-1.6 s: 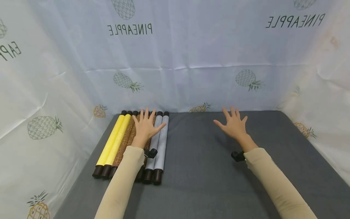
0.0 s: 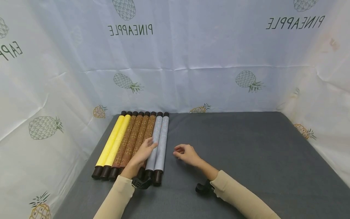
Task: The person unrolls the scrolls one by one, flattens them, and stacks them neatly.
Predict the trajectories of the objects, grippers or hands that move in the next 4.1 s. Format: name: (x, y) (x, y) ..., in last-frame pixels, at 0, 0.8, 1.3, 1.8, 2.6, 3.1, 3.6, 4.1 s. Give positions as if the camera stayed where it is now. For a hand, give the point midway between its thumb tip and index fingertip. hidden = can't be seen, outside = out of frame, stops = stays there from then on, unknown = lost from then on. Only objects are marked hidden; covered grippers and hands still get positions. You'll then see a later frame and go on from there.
gray double-roller scroll: (159, 145) (160, 146) (165, 145) (171, 144) (193, 145) (204, 144) stops
left hand: (154, 141) (157, 142) (163, 147) (165, 151) (188, 151) (199, 150) (201, 150) (202, 150)
right hand: (174, 153) (165, 157) (169, 158) (178, 157) (200, 159) (211, 159) (213, 158) (212, 151)

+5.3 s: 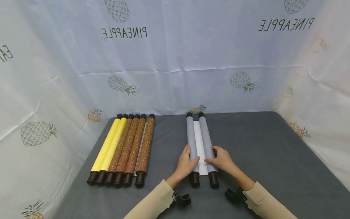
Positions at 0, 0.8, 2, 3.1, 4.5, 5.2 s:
left hand: (193, 153) (190, 153) (186, 156) (182, 156) (177, 154) (177, 156)
right hand: (210, 155) (214, 155) (217, 156) (223, 155) (226, 154) (228, 156)

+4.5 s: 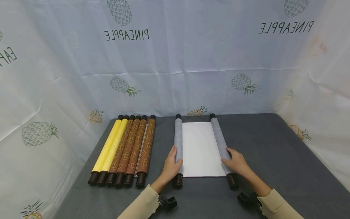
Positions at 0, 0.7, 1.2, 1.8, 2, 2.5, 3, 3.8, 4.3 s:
left hand: (178, 155) (177, 156) (175, 156) (173, 155) (172, 154) (171, 154) (171, 156) (169, 155) (168, 155)
right hand: (227, 156) (228, 157) (231, 157) (233, 156) (234, 156) (235, 156) (236, 157) (240, 156) (241, 156)

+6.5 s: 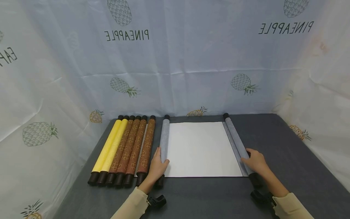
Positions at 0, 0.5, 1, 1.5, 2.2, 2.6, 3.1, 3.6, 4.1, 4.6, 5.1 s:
gray double-roller scroll: (202, 148) (203, 148) (203, 148) (205, 147) (208, 147) (208, 147) (209, 147) stops
right hand: (247, 155) (247, 156) (250, 154) (253, 153) (258, 154) (260, 154) (262, 154) (265, 154) (267, 154) (268, 154) (270, 154)

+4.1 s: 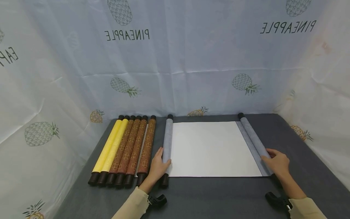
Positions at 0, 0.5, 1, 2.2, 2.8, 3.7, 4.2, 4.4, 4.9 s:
gray double-roller scroll: (212, 148) (212, 147) (212, 148) (215, 148) (215, 148) (218, 148) (220, 148) stops
right hand: (268, 154) (270, 155) (272, 155) (278, 156) (281, 156) (285, 156) (291, 155) stops

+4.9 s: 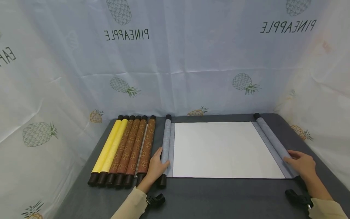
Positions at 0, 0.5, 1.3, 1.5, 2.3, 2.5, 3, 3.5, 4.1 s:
left hand: (164, 156) (165, 155) (156, 149) (148, 149) (129, 154) (132, 155) (137, 154) (136, 153) (140, 157)
right hand: (293, 156) (292, 156) (228, 146) (211, 148) (152, 165) (148, 165) (146, 164) (145, 159) (144, 165)

